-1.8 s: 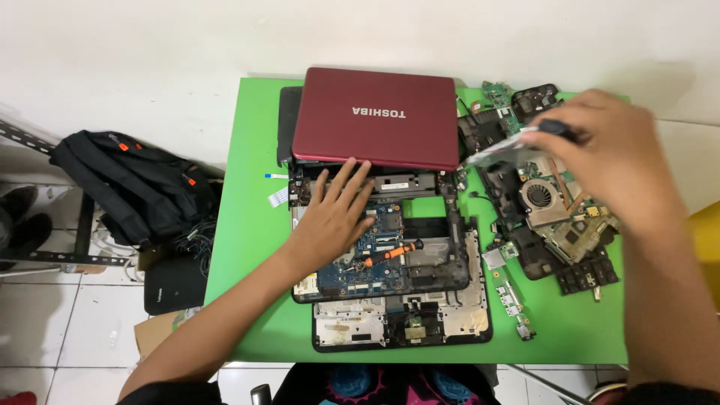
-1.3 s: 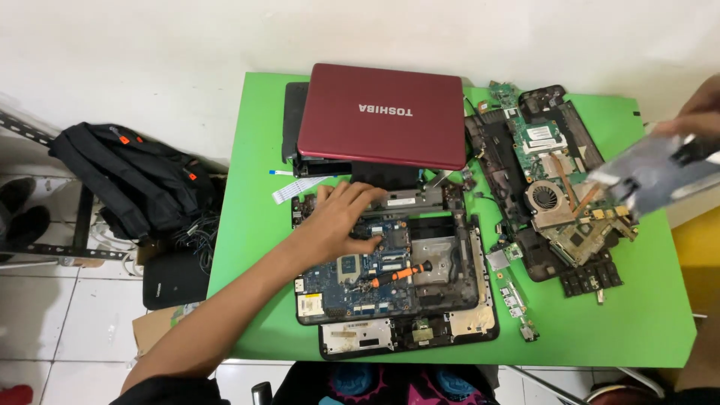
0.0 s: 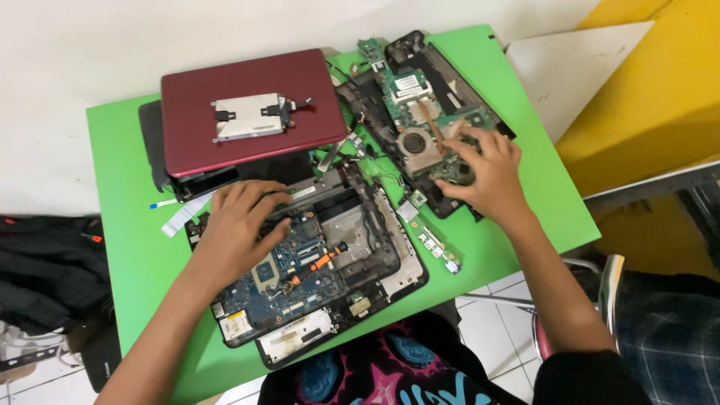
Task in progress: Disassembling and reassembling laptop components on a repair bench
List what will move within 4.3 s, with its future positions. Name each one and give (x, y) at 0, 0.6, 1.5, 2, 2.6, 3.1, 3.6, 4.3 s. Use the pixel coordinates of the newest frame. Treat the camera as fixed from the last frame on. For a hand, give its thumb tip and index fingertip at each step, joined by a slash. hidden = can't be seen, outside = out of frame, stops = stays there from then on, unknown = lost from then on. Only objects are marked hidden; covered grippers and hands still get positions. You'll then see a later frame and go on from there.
green motherboard with cooling fan: (421, 115) (421, 115) (426, 115) (420, 108) (411, 105) (406, 107) (408, 105) (389, 121)
small yellowish circuit board: (453, 169) (453, 169) (459, 171) (470, 163) (466, 160) (467, 158) (472, 160) (443, 107)
left hand: (289, 222)/(291, 200) (319, 242)/(321, 224) (413, 162)/(418, 141) (415, 143)/(410, 130) (397, 125)/(400, 117) (395, 147)/(391, 137) (393, 120)/(386, 113) (373, 160)/(372, 165)
right hand: (437, 184)/(447, 144) (461, 152)/(453, 136) (457, 201)/(463, 182) (469, 189)/(467, 185) (450, 197)/(466, 172) (451, 195)/(464, 170) (462, 193)/(459, 184) (466, 113)/(458, 115)

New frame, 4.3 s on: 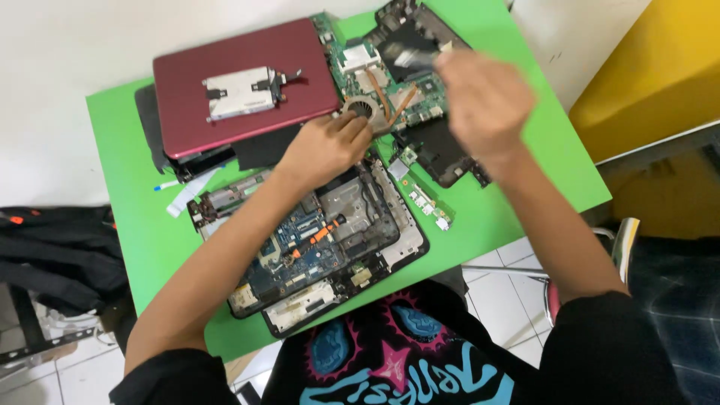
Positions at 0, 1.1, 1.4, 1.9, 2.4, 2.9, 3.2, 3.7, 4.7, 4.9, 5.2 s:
green motherboard with cooling fan: (377, 84) (378, 75) (379, 71) (382, 61) (396, 47) (396, 41) (396, 42) (395, 41) (388, 43) (385, 48) (374, 66)
small yellowish circuit board: (419, 58) (383, 93) (382, 91) (385, 66) (392, 45) (391, 41) (390, 38) (391, 37) (383, 41) (382, 49) (374, 80)
narrow green port board: (421, 197) (428, 220) (431, 218) (429, 224) stops
left hand: (364, 128)/(364, 133) (370, 128)/(373, 111) (373, 126)/(372, 109) (373, 88)/(371, 71) (366, 70)/(359, 51) (362, 55)/(350, 42) (365, 64)/(357, 43) (365, 64)/(356, 46) (363, 72)/(356, 53) (367, 73)/(363, 62) (366, 121)/(369, 107)
right hand: (450, 67)/(444, 70) (418, 179)/(419, 176) (418, 167)/(413, 167) (394, 178)/(390, 165) (411, 155)/(415, 114) (418, 141)/(416, 105) (424, 143)/(428, 114) (450, 130)/(475, 85) (486, 116)/(459, 105) (486, 140)/(473, 114) (471, 145)/(475, 127)

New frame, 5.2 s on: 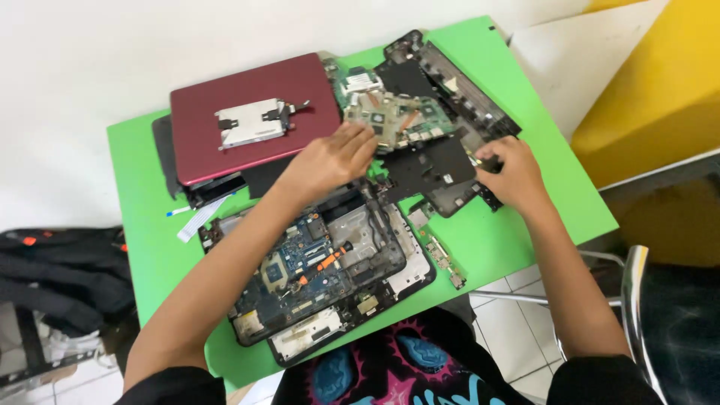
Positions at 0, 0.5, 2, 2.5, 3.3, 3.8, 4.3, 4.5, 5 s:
small yellowish circuit board: (380, 117) (397, 115) (382, 129) stops
small wireless card: (474, 160) (485, 154) (299, 226) (298, 232) (308, 211) (314, 198) (337, 165) (314, 214) (291, 237)
left hand: (373, 155)/(375, 142) (377, 135)/(385, 136) (291, 237)/(285, 220) (304, 243)/(291, 230) (292, 232)/(289, 221) (287, 228)/(287, 221) (273, 217)/(270, 206) (300, 241)/(299, 217) (291, 241)/(292, 234)
right hand: (474, 175)/(478, 158) (483, 159)/(486, 159) (313, 236)/(318, 237) (307, 242)/(303, 237) (323, 219)/(314, 215) (325, 204)/(316, 197) (349, 160)/(344, 159) (321, 208)/(318, 208) (408, 198)/(398, 188)

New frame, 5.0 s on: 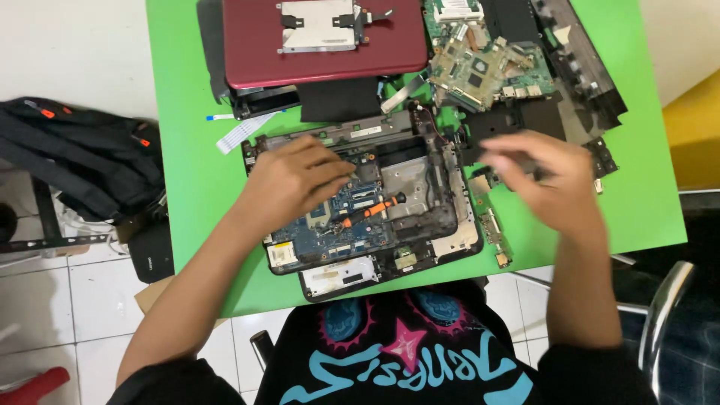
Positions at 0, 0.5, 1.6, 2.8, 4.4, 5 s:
laptop base with blue motherboard: (350, 191) (350, 191) (345, 198) (357, 136) (342, 139) (274, 131)
small wireless card: (351, 174) (352, 181) (338, 186) hidden (406, 128) (466, 97)
orange and black screwdriver: (372, 210) (372, 210) (361, 214) (403, 111) (458, 98) (503, 60)
left hand: (350, 179)/(352, 171) (345, 189)/(352, 173) (267, 183)/(265, 148) (260, 79)/(255, 66) (236, 80)/(223, 102) (177, 84)/(175, 86)
right hand: (493, 160)/(485, 146) (539, 177)/(525, 173) (385, 219)/(377, 206) (419, 72)/(409, 93) (492, 76)/(468, 74) (545, 40)/(518, 48)

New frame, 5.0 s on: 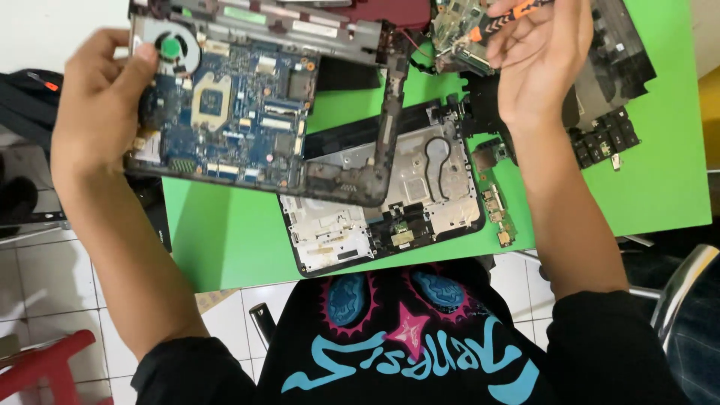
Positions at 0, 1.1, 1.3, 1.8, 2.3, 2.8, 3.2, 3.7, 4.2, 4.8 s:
laptop base with blue motherboard: (264, 101) (335, 159) (338, 159) (350, 168) (338, 176) stops
small wireless card: (470, 61) (473, 63) (470, 63) (446, 89) (354, 136) (342, 143) (338, 138) (340, 152) (336, 158) (334, 159)
orange and black screwdriver: (512, 15) (484, 33) (484, 34) (506, 65) (413, 114) (405, 122) (410, 124) (416, 121) (416, 128) (423, 134)
left hand: (156, 48)/(157, 52) (255, 136)/(239, 114) (268, 134)/(246, 111) (344, 169)/(326, 97) (346, 164)/(344, 126) (327, 143)/(336, 138) (321, 133)/(330, 127) (333, 158)/(352, 137) (325, 166)/(338, 145) (353, 186)/(349, 157)
right hand: outside/(531, 1) (552, 6)/(532, 21) (549, 9)/(530, 20) (548, 39)/(521, 48) (449, 97)/(429, 102) (440, 103)/(411, 103) (444, 99)/(415, 101) (450, 96)/(418, 103) (438, 99)/(432, 110) (443, 91)/(441, 110)

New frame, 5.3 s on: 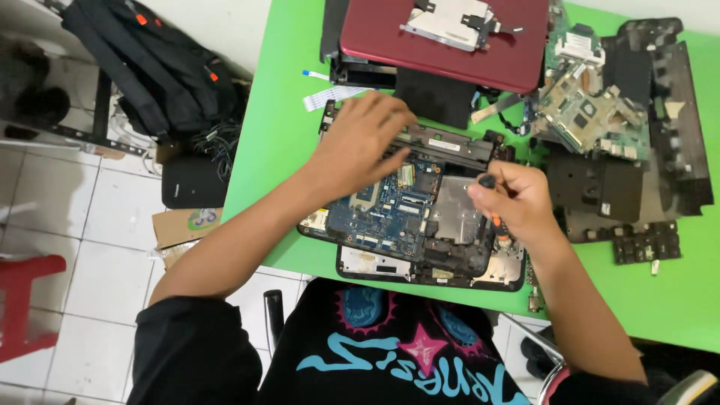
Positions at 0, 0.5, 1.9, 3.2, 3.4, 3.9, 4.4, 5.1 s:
orange and black screwdriver: (495, 214) (492, 208) (467, 198) (501, 204) (508, 206) (501, 210) stops
black insulating film sheet: (433, 97) (433, 97) (459, 103) (469, 168) (442, 162) (436, 157) (433, 157) (430, 161)
red Toshiba laptop lid: (447, 34) (447, 34) (447, 34) (447, 34) (447, 34) outside outside outside
left hand: (406, 153)/(410, 123) (402, 115)/(409, 88) (456, 90)/(463, 85) (478, 161)/(466, 163) (477, 117)/(476, 109) (452, 8)/outside (448, 1)/outside outside
right hand: (470, 184)/(500, 202) (467, 176)/(483, 194) (451, 204)/(483, 211) (476, 178)/(473, 170) (484, 171)/(478, 168) (474, 178)/(477, 180) (479, 178)/(482, 181) (474, 183)/(478, 182)

